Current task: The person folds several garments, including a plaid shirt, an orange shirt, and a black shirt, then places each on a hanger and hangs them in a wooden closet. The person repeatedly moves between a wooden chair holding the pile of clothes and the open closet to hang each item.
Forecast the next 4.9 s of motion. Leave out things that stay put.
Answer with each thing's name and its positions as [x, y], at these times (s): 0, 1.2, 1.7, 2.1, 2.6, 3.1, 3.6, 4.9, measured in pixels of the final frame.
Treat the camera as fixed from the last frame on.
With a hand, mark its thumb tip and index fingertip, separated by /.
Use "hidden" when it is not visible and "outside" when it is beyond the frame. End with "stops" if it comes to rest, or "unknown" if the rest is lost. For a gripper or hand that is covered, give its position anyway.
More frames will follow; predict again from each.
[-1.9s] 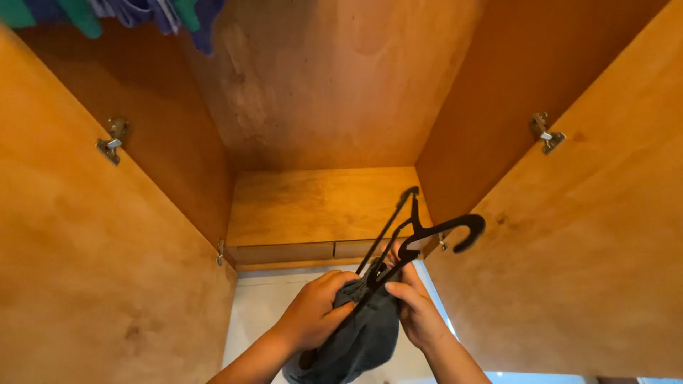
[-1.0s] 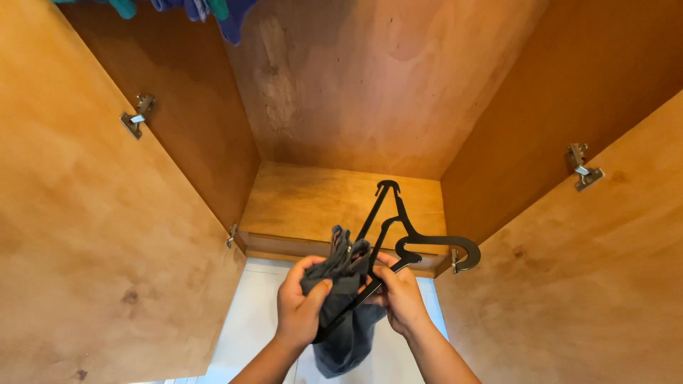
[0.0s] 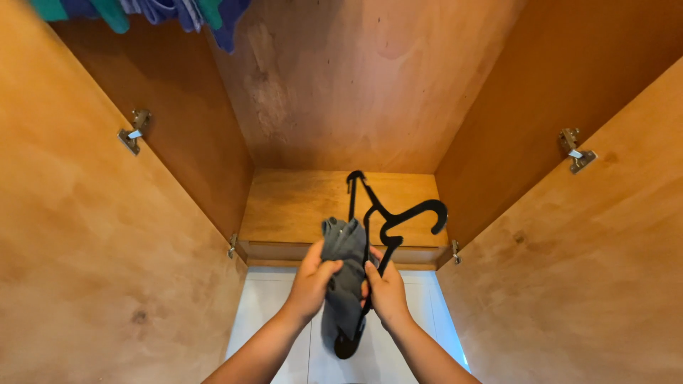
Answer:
gray garment: [345, 272] [356, 276] [364, 283] [372, 269] [377, 275] [376, 276] [358, 265] outside
black plastic hanger: [376, 240] [377, 225] [393, 215] [389, 225] [384, 213] [417, 166] [385, 172] outside
left hand: [339, 263]/[343, 246] [302, 289]/[273, 262] [339, 228]/[331, 238] [352, 275]/[351, 254] [348, 292]/[346, 239] [329, 286]/[348, 287] [318, 281]/[330, 274] [428, 34]/[419, 30]
right hand: [369, 263]/[369, 248] [401, 254]/[390, 249] [445, 232]/[439, 228] [449, 243]/[443, 245] [454, 229]/[446, 235] [478, 186]/[470, 186] [443, 187]/[441, 188] [427, 51]/outside

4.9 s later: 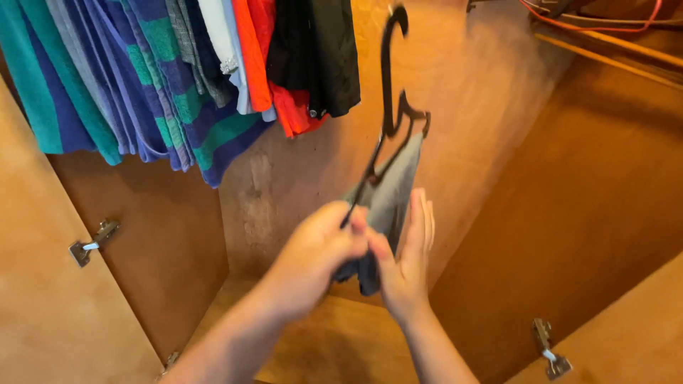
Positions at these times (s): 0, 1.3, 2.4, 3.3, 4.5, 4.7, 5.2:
gray garment: [391, 203] [354, 85] [328, 35] [331, 53] stops
black plastic hanger: [390, 144] outside outside outside outside outside hidden
black plastic hanger with a gap below the hook: hidden outside outside outside outside outside [558, 231]
left hand: [365, 242]/[359, 235] outside [318, 85]/[307, 82] [418, 225]/[419, 231] [510, 35]/[513, 54] [497, 36]/[505, 38] [484, 221]/[513, 174]
right hand: [378, 240]/[418, 198] outside [312, 142]/[324, 89] [432, 207]/[428, 204] outside/[557, 26] outside/[584, 7] outside

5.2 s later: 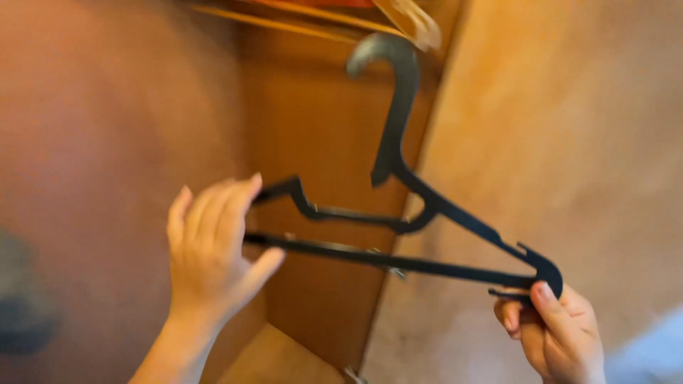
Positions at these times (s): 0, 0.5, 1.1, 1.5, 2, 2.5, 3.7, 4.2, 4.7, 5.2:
black plastic hanger with a gap below the hook: [368, 222] outside outside outside outside outside outside outside stops
left hand: [271, 244]/[255, 184] outside outside outside outside outside [682, 334]/[678, 331] outside outside outside
right hand: [542, 290]/[518, 292] outside outside outside outside outside outside outside outside outside

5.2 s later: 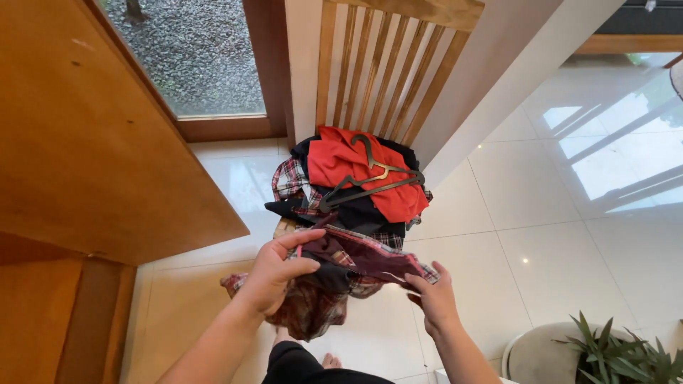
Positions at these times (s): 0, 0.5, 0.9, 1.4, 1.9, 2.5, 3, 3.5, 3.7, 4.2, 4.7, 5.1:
red and white plaid skirt with maroon lining: [336, 272] [271, 311] [246, 330] [216, 325] [223, 308] [210, 317] [200, 328] [195, 341] [201, 337] [212, 326] [106, 352] [173, 340]
left hand: [317, 266]/[324, 232] [241, 278]/[248, 217] [241, 312]/[231, 315] [219, 315]/[206, 327] [188, 332]/[174, 343] [219, 323]/[196, 333] [205, 324]/[178, 346] [210, 328]/[176, 355] [213, 330]/[184, 354] [208, 304]/[224, 285] [196, 316]/[232, 290] [166, 304]/[209, 286]
right hand: [408, 277]/[431, 262] [318, 312]/[311, 309] [263, 299]/[253, 299] [233, 305]/[239, 310] [275, 265]/[280, 267] [239, 287]/[245, 289] [237, 305]/[240, 282] [231, 300]/[231, 310] [235, 303]/[227, 312] [269, 269]/[259, 264] [217, 328]/[220, 330] [214, 307]/[202, 291]

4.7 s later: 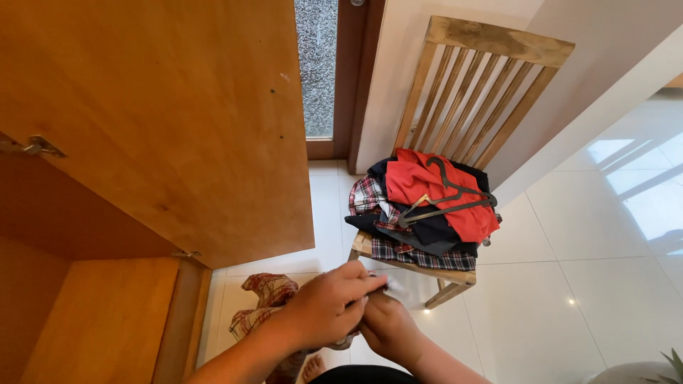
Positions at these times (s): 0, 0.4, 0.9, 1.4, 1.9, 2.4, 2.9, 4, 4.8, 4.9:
red and white plaid skirt with maroon lining: [288, 320] [332, 318] [315, 323] [331, 313] [338, 317] [345, 303] [338, 314] [350, 311] [354, 324] [353, 324]
left hand: [359, 296]/[387, 277] [334, 284]/[364, 272] [331, 272]/[362, 256] [344, 292]/[332, 279] [335, 298]/[335, 298] [324, 322]/[322, 313] [323, 308]/[331, 273] [341, 272]/[344, 272] [364, 282]/[359, 277] [366, 287]/[359, 281]
right hand: [358, 314]/[358, 316] [342, 298]/[330, 283] [333, 287]/[339, 303] [342, 283]/[356, 290] [344, 291]/[343, 284] [391, 253]/[392, 259] [374, 261]/[373, 262] [371, 274]/[363, 261] [372, 282]/[373, 279] [371, 286]/[373, 284]

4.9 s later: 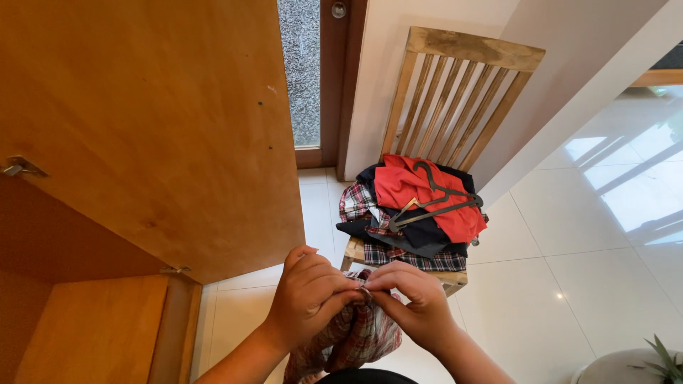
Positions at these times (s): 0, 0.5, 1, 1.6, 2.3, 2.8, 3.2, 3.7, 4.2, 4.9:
red and white plaid skirt with maroon lining: [352, 331] [348, 339] [341, 334] [321, 332] [341, 297] [395, 246] [424, 225] [438, 225] [446, 221] [448, 184]
left hand: [362, 293]/[355, 287] [352, 291]/[353, 286] [346, 288]/[344, 290] [331, 286]/[331, 291] [308, 295]/[304, 271] [338, 249]/[327, 242] [364, 217]/[352, 212] [385, 218]/[378, 209] [390, 197]/[385, 195] [439, 183]/[435, 183]
right hand: [368, 292]/[369, 290] [356, 304]/[355, 293] [362, 287]/[360, 285] [339, 294]/[338, 288] [406, 264]/[403, 261] [450, 240]/[456, 237] [481, 213]/[485, 214] [496, 197]/[502, 178] [505, 198]/[498, 196] [449, 184]/[449, 173]

